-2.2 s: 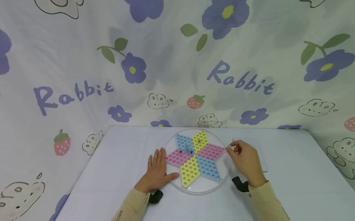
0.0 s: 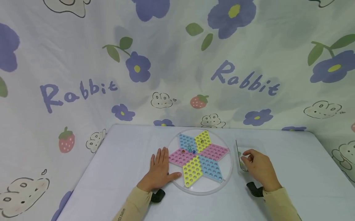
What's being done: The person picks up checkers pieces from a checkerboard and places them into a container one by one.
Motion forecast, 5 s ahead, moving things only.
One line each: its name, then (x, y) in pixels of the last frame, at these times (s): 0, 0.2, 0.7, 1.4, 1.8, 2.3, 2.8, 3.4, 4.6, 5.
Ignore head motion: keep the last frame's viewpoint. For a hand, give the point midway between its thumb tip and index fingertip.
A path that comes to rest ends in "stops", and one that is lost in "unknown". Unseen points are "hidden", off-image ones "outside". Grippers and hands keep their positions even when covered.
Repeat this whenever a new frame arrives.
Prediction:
yellow-green marble: (242, 155) (244, 168) stops
right hand: (238, 157) (237, 154) (229, 151) (217, 149) (210, 149) (205, 149) (199, 148) (191, 151) (188, 153) (189, 153)

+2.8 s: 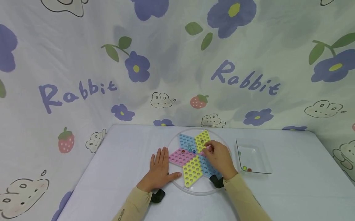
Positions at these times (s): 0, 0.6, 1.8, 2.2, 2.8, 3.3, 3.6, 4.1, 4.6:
dark blue marble: (194, 151) (194, 151) (194, 151) (196, 150) (201, 149) (207, 148) (213, 148) (222, 148) (233, 150)
right hand: (199, 148) (191, 151) (188, 153) (189, 153) (195, 151) (202, 150) (208, 150) (217, 151) (228, 153)

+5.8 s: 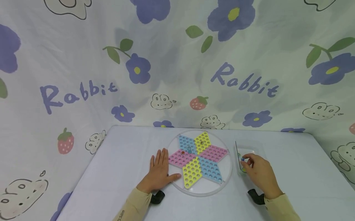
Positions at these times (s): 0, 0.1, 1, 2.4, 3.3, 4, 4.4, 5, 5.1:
dark blue marble: (242, 159) hidden hidden (241, 167) stops
right hand: (237, 161) (237, 161) (227, 156) (196, 153) (186, 153) stops

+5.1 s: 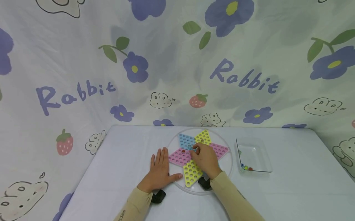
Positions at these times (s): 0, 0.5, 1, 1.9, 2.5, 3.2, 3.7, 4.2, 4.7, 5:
light blue marble: (191, 149) (195, 149) (203, 148) (221, 148) (231, 150) (241, 149) (242, 152) hidden hidden hidden
right hand: (186, 151) (189, 151) (197, 150) (217, 151) (227, 153) (237, 153) (238, 156) (237, 154) (221, 146) (216, 143)

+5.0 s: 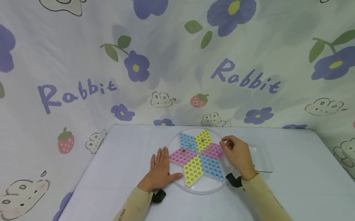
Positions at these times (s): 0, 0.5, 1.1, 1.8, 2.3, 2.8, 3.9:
right hand: (217, 143) (209, 139) (202, 136) (196, 138) (196, 140) stops

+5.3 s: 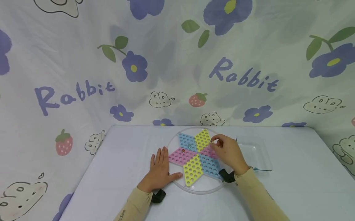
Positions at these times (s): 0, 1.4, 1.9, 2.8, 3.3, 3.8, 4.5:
clear amber marble: (211, 142) (237, 146) (242, 151) (242, 152) hidden hidden (243, 159)
right hand: (206, 143) (233, 149) (237, 153) (237, 153) (233, 148) (219, 146) (205, 144)

